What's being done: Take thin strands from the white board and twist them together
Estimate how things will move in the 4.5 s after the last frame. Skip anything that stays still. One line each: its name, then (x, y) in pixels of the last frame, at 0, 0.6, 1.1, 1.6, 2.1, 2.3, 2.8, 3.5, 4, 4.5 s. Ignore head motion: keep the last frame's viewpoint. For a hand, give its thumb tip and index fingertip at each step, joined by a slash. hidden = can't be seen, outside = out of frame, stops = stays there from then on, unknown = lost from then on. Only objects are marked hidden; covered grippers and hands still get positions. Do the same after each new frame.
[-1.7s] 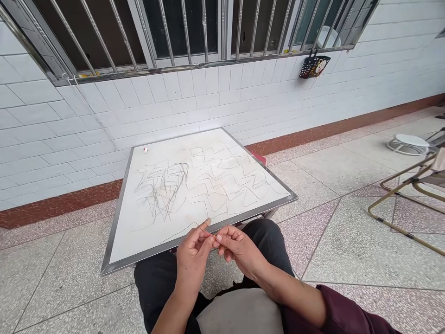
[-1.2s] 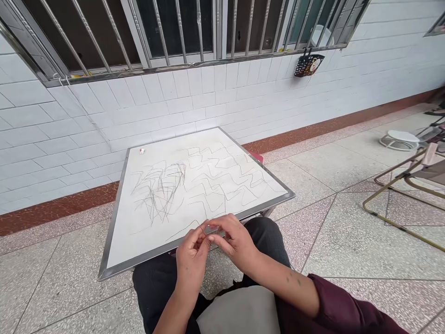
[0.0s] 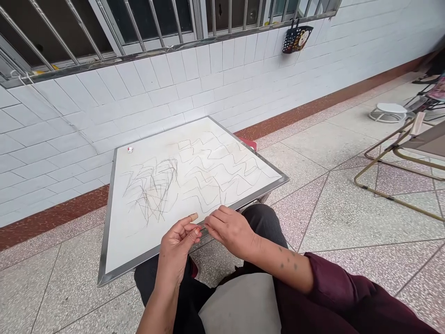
thin wire strand: (203, 226) (199, 227) (196, 226) (195, 232) (193, 235) (205, 239) stops
left hand: (201, 227)/(197, 216) (197, 223)/(190, 211) (193, 223)/(186, 212) (196, 224)/(190, 214) (177, 238)/(175, 228) (206, 245)/(206, 235) (200, 240)/(198, 232) (201, 243)/(201, 228) (201, 243)/(199, 228) (202, 239)/(202, 224)
right hand: (207, 224)/(210, 230) (204, 229)/(203, 231) (203, 232)/(196, 228) (202, 239)/(196, 236) (204, 230)/(202, 225) (203, 233)/(200, 229) (213, 243)/(210, 227) (212, 237)/(210, 241) (213, 240)/(211, 231) (212, 243)/(207, 242)

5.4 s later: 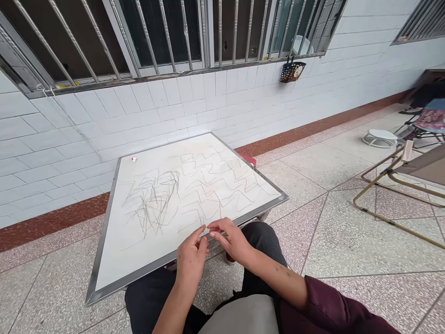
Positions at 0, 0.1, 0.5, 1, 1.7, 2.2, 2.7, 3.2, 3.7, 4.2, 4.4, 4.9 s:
thin wire strand: (207, 234) (207, 231) (211, 224) (172, 247) (179, 255) (190, 246) (194, 244) (202, 225) (204, 236) (205, 229) (207, 231) (202, 230)
left hand: (206, 236)/(206, 226) (208, 235)/(205, 223) (202, 231)/(195, 221) (158, 245)/(151, 238) (165, 249)/(162, 242) (179, 248)/(175, 240) (196, 246)/(189, 233) (197, 231)/(194, 224) (200, 238)/(197, 228) (208, 238)/(207, 227) (211, 237)/(210, 229) (197, 233)/(194, 224)
right hand: (211, 234)/(208, 230) (208, 230)/(207, 229) (224, 213)/(220, 212) (189, 255)/(184, 239) (196, 255)/(190, 249) (204, 239)/(198, 238) (192, 240)/(193, 244) (206, 215)/(204, 217) (207, 230)/(206, 231) (205, 223)/(203, 217) (206, 224)/(202, 219) (205, 229)/(203, 228)

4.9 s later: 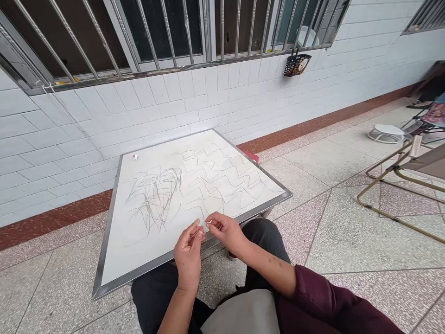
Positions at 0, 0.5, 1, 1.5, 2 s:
thin wire strand: (205, 226) (202, 228) (200, 230) (199, 229) (193, 237)
left hand: (201, 230)/(198, 221) (196, 233)/(191, 221) (189, 235)/(182, 222) (178, 237)/(170, 226) (179, 235)/(173, 226)
right hand: (208, 226)/(206, 225) (209, 231)/(205, 230) (210, 233)/(206, 231) (218, 218)/(211, 220) (202, 237)/(201, 235)

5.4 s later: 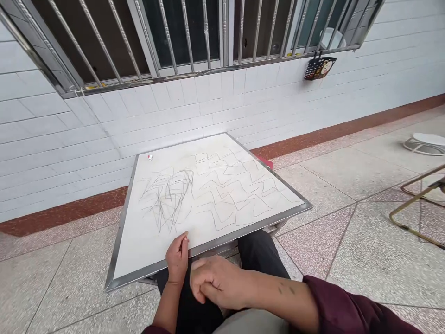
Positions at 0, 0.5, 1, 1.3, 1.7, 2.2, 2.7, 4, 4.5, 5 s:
thin wire strand: hidden hidden hidden (164, 213) (150, 218) (188, 238) (231, 254) (216, 254) (217, 259) (230, 264)
right hand: (202, 283)/(204, 298) (236, 277)/(230, 282) (227, 277)/(225, 282) (224, 279)/(222, 284) (222, 313)/(223, 318) (209, 218)/(200, 213) (219, 235)/(214, 232) (219, 251)/(219, 254) (221, 250)/(221, 254) (219, 254)/(219, 255)

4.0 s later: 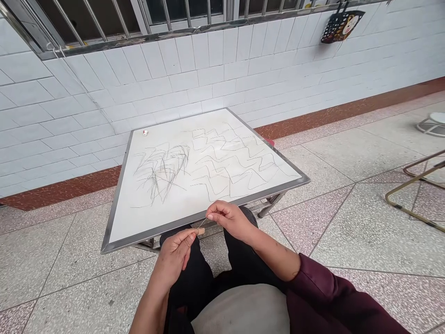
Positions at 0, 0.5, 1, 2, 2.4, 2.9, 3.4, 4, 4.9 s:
thin wire strand: (205, 219) (205, 223) (218, 227) (197, 231) (197, 236) (199, 239) (201, 237) (202, 242) (207, 237)
left hand: (196, 232)/(201, 230) (192, 240)/(197, 244) (200, 227)/(196, 214) (192, 226)/(188, 219) (187, 227)/(184, 219) (194, 229)/(188, 217) (198, 232)/(190, 218) (198, 232)/(192, 218) (202, 232)/(197, 217)
right hand: (208, 216)/(208, 219) (210, 215)/(210, 219) (207, 218)/(207, 220) (197, 237)/(199, 241) (199, 242)/(201, 246) (200, 242)/(202, 248) (202, 242)/(203, 246) (204, 245)/(203, 248) (213, 239)/(208, 245)

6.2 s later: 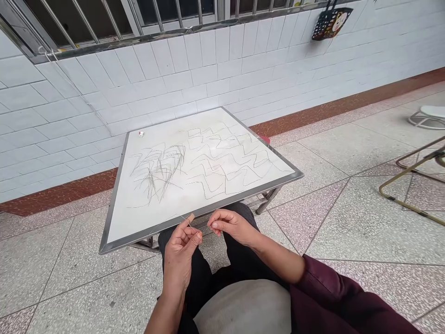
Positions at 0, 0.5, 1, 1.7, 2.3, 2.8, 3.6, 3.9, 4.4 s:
thin wire strand: (205, 232) (209, 232) (212, 231) (215, 225) (199, 221) (198, 224) (195, 223) (180, 204) (177, 187)
left hand: (200, 232)/(192, 215) (203, 233)/(197, 216) (208, 238)/(205, 219) (206, 239)/(203, 221) (193, 230)/(191, 217) (191, 232)/(198, 225) (182, 231)/(188, 227) (167, 230)/(165, 219) (174, 235)/(178, 228)
right hand: (211, 225)/(209, 227) (212, 220)/(211, 226) (216, 221)/(216, 227) (231, 200)/(230, 208) (205, 218)/(200, 220) (209, 218)/(199, 221) (206, 219)/(201, 220) (193, 206)/(191, 209) (190, 197)/(188, 199)

